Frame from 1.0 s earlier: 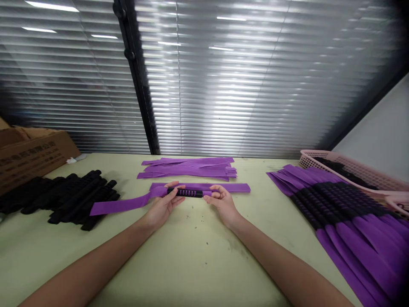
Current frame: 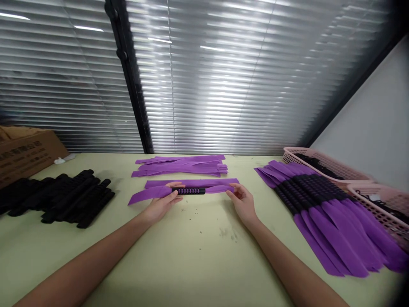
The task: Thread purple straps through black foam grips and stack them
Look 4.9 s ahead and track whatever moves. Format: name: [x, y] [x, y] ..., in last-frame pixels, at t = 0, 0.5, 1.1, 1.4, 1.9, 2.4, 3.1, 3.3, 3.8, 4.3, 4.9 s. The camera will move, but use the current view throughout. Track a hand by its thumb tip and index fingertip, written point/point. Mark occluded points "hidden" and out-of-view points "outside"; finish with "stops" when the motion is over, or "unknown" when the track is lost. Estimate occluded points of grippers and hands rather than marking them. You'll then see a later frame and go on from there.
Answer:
purple strap: [181, 191] [198, 198] [199, 197] [199, 199] [194, 207] stops
black slotted foam grip: [189, 191] [211, 197] [211, 197] [209, 199] [202, 207] [202, 208] [200, 204] stops
left hand: [177, 190]/[180, 181] [174, 189]/[172, 182] [171, 193]/[170, 182] [175, 203]/[181, 190] [189, 211]/[193, 201] [189, 214]/[193, 205] [186, 209]/[189, 203] [186, 208]/[189, 202] [186, 208]/[189, 201] [194, 223]/[187, 200] [198, 241]/[210, 237]
right hand: [227, 191]/[229, 186] [248, 197]/[246, 190] [224, 202]/[221, 193] [223, 202]/[221, 199] [217, 210]/[215, 206] [216, 210]/[215, 203] [224, 201]/[222, 195] [243, 186]/[237, 181] [208, 223]/[216, 199] [210, 221]/[217, 200] [208, 225]/[217, 200]

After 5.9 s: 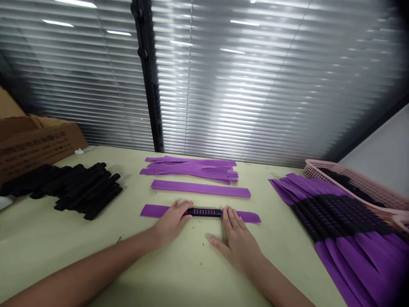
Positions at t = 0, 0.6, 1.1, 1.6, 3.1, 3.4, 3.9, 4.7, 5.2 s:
left hand: [190, 213]/[196, 206] [188, 214]/[194, 207] [184, 218]/[192, 205] [186, 227]/[177, 203] [190, 209]/[194, 203] [189, 209]/[193, 202] [193, 232]/[186, 207] [190, 239]/[181, 207] [190, 239]/[184, 206]
right hand: [209, 238]/[224, 209] [210, 236]/[224, 209] [211, 234]/[226, 208] [224, 228]/[230, 208] [221, 230]/[227, 206] unknown

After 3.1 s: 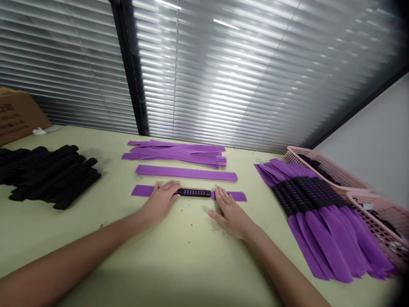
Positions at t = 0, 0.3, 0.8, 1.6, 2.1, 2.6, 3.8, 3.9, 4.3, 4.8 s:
left hand: [178, 193]/[183, 188] [177, 193]/[181, 187] [181, 215]/[174, 192] [178, 221]/[169, 192] [178, 221]/[172, 191] [178, 219]/[170, 191] [177, 220]/[169, 191] [177, 220]/[169, 191] [179, 221]/[171, 191] [179, 221]/[172, 194]

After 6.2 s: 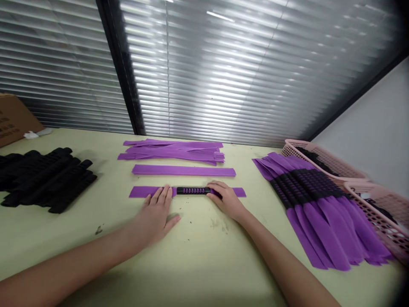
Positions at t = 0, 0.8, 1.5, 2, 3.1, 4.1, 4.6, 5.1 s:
purple strap: [189, 190] [188, 190] [187, 191] [187, 191] [190, 190] [189, 190] [278, 148] [321, 201]
black slotted foam grip: [194, 190] [193, 190] [193, 190] [193, 190] [194, 191] [195, 190] [281, 152] [320, 201]
right hand: [208, 194]/[205, 187] [217, 186]/[215, 177] [269, 171]/[260, 171] [238, 180]/[233, 179] [208, 197]/[205, 182] [208, 195]/[205, 186] [292, 176]/[292, 166] [310, 195]/[316, 193]

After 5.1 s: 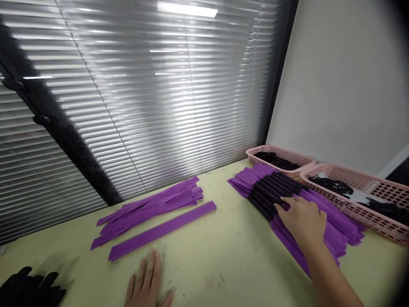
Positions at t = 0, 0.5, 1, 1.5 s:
purple strap: [285, 207] [276, 205] [267, 206] [267, 206]
black slotted foam grip: [285, 207] [276, 205] [267, 206] [267, 206]
right hand: [278, 203]/[282, 198] [270, 201]/[271, 196] [217, 236]/[211, 222] [218, 236]/[213, 222]

